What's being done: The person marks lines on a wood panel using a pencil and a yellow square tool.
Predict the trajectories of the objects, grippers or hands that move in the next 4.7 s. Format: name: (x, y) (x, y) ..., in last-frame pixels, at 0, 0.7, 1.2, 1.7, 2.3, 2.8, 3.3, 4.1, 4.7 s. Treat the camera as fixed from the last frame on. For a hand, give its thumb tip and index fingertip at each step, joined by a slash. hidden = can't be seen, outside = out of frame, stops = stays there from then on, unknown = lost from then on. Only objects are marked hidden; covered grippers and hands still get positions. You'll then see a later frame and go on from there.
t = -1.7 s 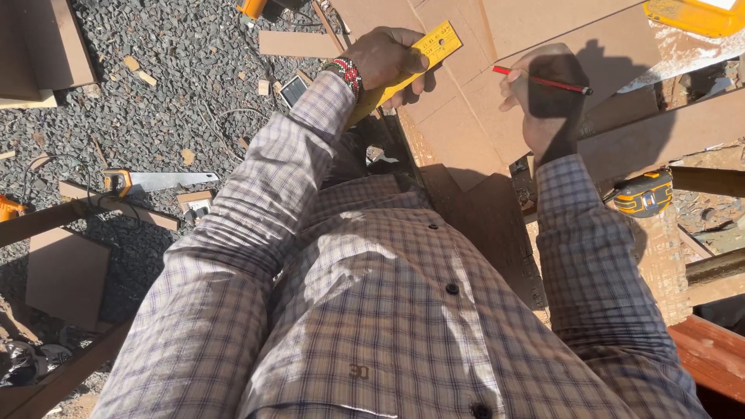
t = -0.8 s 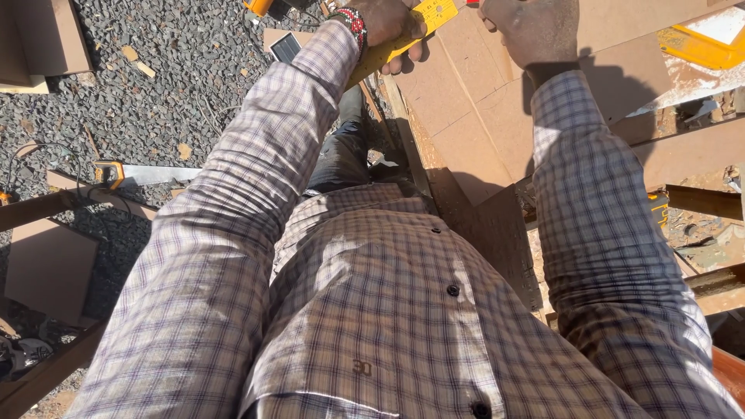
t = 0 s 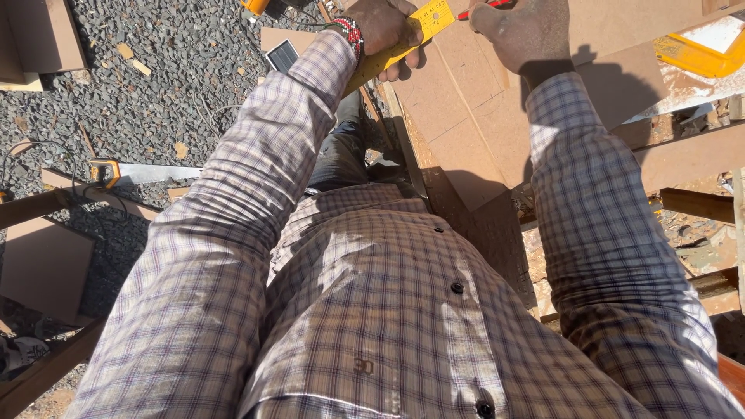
yellow try square: (399, 44) (399, 43) (396, 42) outside outside outside outside outside outside
red pencil: (487, 7) (487, 1) outside outside outside outside outside outside outside
left hand: (419, 34)/(419, 32) (419, 32)/(419, 31) (418, 32)/(422, 38) outside outside outside outside outside outside
right hand: (474, 10)/(492, 20) (473, 9)/(496, 24) (469, 12)/(467, 17) outside outside outside outside outside outside

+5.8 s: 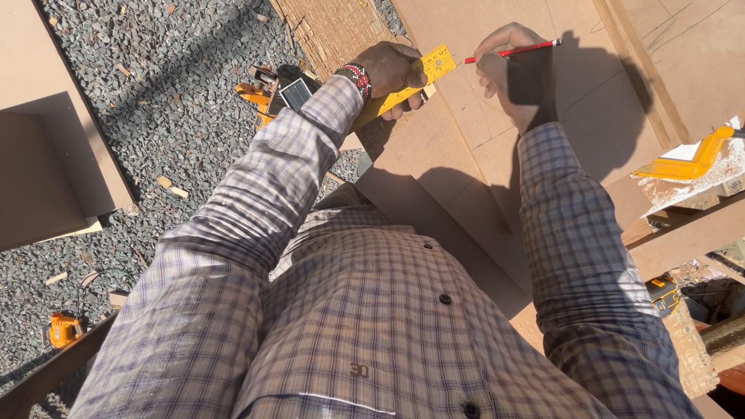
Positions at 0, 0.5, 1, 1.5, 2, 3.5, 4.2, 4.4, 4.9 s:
yellow try square: (402, 87) (402, 86) (404, 86) (402, 88) (506, 31) outside outside outside (574, 27)
red pencil: (512, 51) (504, 52) (505, 50) (517, 54) (644, 68) outside outside outside outside
left hand: (423, 81)/(421, 61) (423, 81)/(426, 66) (424, 79)/(426, 69) (423, 83)/(426, 85) (548, 12)/(543, 3) outside outside outside (621, 8)/(619, 6)
right hand: (483, 62)/(481, 60) (475, 63)/(471, 65) (473, 59)/(473, 62) (485, 59)/(483, 58) (614, 60)/(615, 53) outside outside outside outside

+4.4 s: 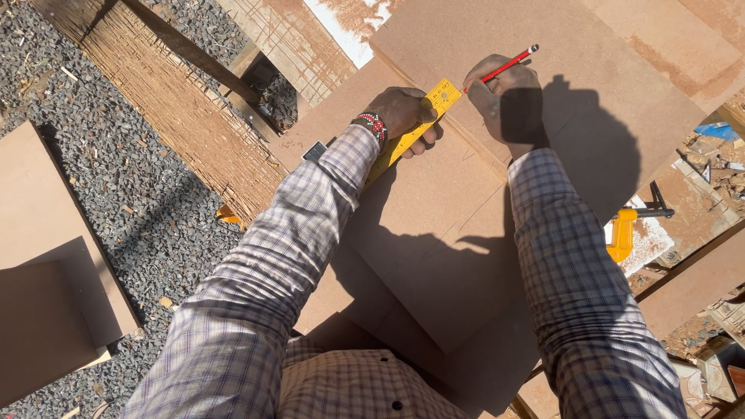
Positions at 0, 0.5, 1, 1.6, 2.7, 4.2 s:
yellow try square: (409, 133) (433, 170) (468, 200) (466, 194) (465, 192) (453, 201)
red pencil: (501, 69) (586, 97) (606, 146) (576, 127) (568, 128) (570, 102)
wood panel with triangle mark: (547, 68) (547, 68) (547, 68) (547, 68) (547, 68) (623, 83)
left hand: (436, 115)/(440, 114) (460, 156)/(468, 146) (503, 175)/(504, 174) (500, 169)/(497, 168) (497, 169)/(497, 167) (484, 181)/(488, 175)
right hand: (471, 86)/(464, 93) (543, 103)/(534, 106) (564, 157)/(549, 161) (546, 142)/(534, 145) (538, 140)/(527, 142) (535, 115)/(558, 77)

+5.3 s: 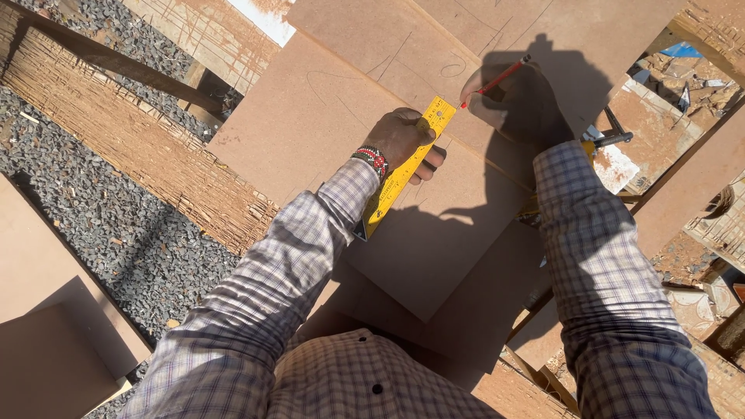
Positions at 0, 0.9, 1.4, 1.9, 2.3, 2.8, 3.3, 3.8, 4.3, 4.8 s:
yellow try square: (406, 164) (407, 165) (406, 164) (360, 140) (346, 119) stops
red pencil: (496, 81) (494, 83) (494, 82) (524, 53) (485, 22) (427, 14) (417, 25) stops
left hand: (436, 133)/(427, 131) (436, 139)/(422, 132) (436, 134)/(433, 133) (385, 111)/(388, 96) (366, 97)/(371, 79) (370, 90)/(369, 91) stops
right hand: (474, 99)/(465, 103) (463, 98)/(459, 104) (472, 96)/(466, 109) (490, 76)/(478, 94) (447, 53)/(445, 49) (398, 44)/(397, 47) (392, 54)/(393, 56) (394, 49)/(396, 56) (394, 52)/(395, 58) (388, 41)/(390, 47)

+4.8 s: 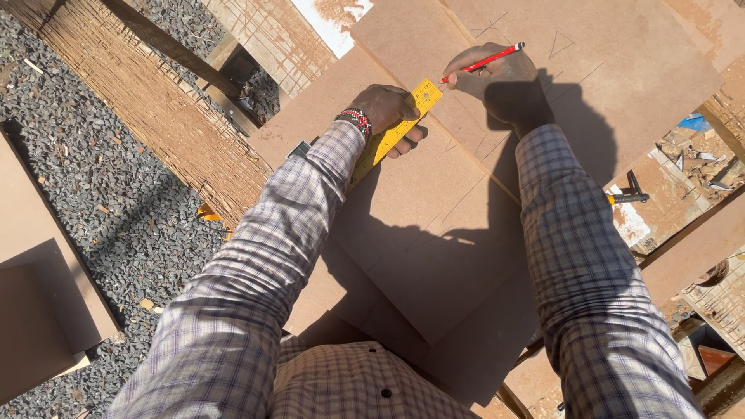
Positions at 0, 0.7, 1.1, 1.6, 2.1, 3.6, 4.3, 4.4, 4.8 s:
yellow try square: (393, 133) outside (411, 11) (360, 118) (306, 232) (357, 350) (369, 304) (380, 307) (407, 333)
red pencil: (482, 63) (624, 155) (623, 150) (602, 209) (550, 310) (369, 401) (354, 389) (361, 396) (362, 403)
wood panel with triangle mark: (588, 49) (575, 18) (571, 23) (513, 88) (464, 185) (426, 265) stops
wood panel with circle mark: (448, 84) (448, 84) (492, 111) (450, 202) (404, 320) outside stops
wood panel with curved pencil lines: (404, 198) (404, 198) (433, 220) (407, 291) (387, 361) outside hidden hidden hidden
left hand: (418, 115)/(422, 112) outside outside (396, 86)/(367, 73) (337, 217)/(315, 204) outside/(372, 389) (335, 337)/(356, 340) (342, 339)/(364, 336) (350, 345)/(368, 342)
right hand: (451, 71)/(450, 78) (602, 132)/(651, 145) (610, 127)/(653, 141) (577, 184)/(608, 194) (531, 290)/(571, 290) (364, 386)/(369, 381) (331, 377)/(359, 360) (336, 377)/(368, 363) (335, 388)/(368, 374)

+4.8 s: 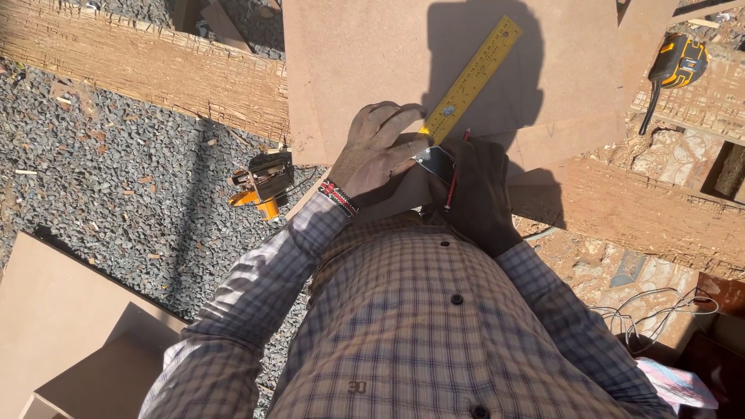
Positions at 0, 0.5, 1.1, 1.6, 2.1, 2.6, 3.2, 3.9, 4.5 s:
yellow try square: (463, 91) (451, 95) (449, 88) (454, 83) (458, 83) (463, 80) (465, 87) (496, 132) (457, 106)
red pencil: (455, 175) (462, 165) (462, 87) (448, 84) (443, 100) (455, 87) (480, 156) (577, 196) (607, 175)
left hand: (418, 154)/(432, 137) (433, 167)/(443, 150) (422, 165)/(433, 148) (425, 163)/(432, 143) (421, 159)/(438, 146) (437, 155)/(440, 140) (444, 169)/(404, 123) (564, 206)/(541, 148) (501, 171)/(505, 126)
right hand: (424, 178)/(447, 146) (425, 171)/(439, 134) (437, 110)/(433, 113) (435, 106)/(431, 116) (427, 121)/(448, 133) (431, 110)/(424, 120) (447, 172)/(453, 135) (552, 192)/(542, 179) (583, 168)/(563, 156)

